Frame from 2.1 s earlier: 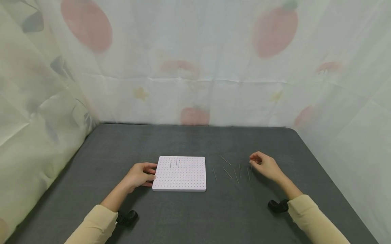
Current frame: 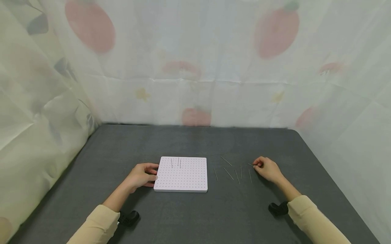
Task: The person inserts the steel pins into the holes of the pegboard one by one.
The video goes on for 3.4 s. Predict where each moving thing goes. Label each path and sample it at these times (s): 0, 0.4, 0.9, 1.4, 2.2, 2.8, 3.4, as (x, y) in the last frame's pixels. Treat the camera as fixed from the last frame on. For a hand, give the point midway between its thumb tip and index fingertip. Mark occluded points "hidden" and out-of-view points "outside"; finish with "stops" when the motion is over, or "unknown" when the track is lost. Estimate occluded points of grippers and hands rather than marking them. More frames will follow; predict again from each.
thin steel pin: (252, 165) (252, 166) (252, 166) (251, 164) (238, 157) (222, 155) hidden
right hand: (250, 167) (251, 168) (251, 168) (250, 166) (236, 157) (219, 155) unknown

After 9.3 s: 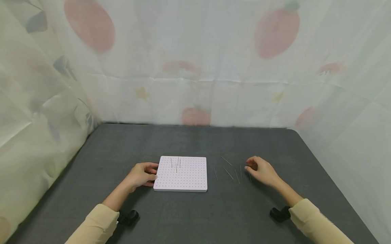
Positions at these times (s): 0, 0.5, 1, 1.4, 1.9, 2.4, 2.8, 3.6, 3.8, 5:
thin steel pin: (250, 176) (250, 175) (250, 173) (249, 171) (248, 170) (248, 170) (247, 171) (247, 172) (247, 170) (231, 161)
right hand: (243, 167) (246, 173) (246, 173) (246, 172) (246, 172) (247, 173) (246, 173) (247, 173) (246, 171) (228, 161)

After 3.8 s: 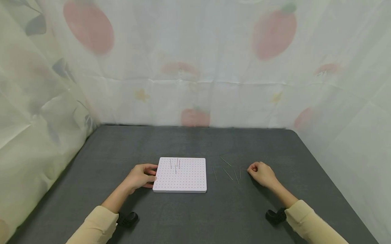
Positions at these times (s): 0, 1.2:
thin steel pin: (246, 170) (230, 161)
right hand: (245, 172) (228, 161)

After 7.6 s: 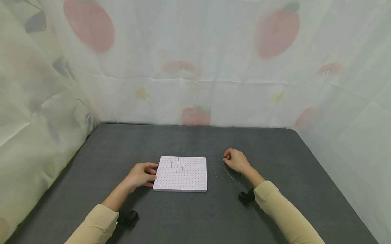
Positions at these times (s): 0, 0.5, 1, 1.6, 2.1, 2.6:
thin steel pin: (226, 161) (225, 160) (224, 159) (223, 159) (223, 155) (216, 153)
right hand: (220, 160) (220, 161) (221, 160) (221, 160) (220, 157) (213, 154)

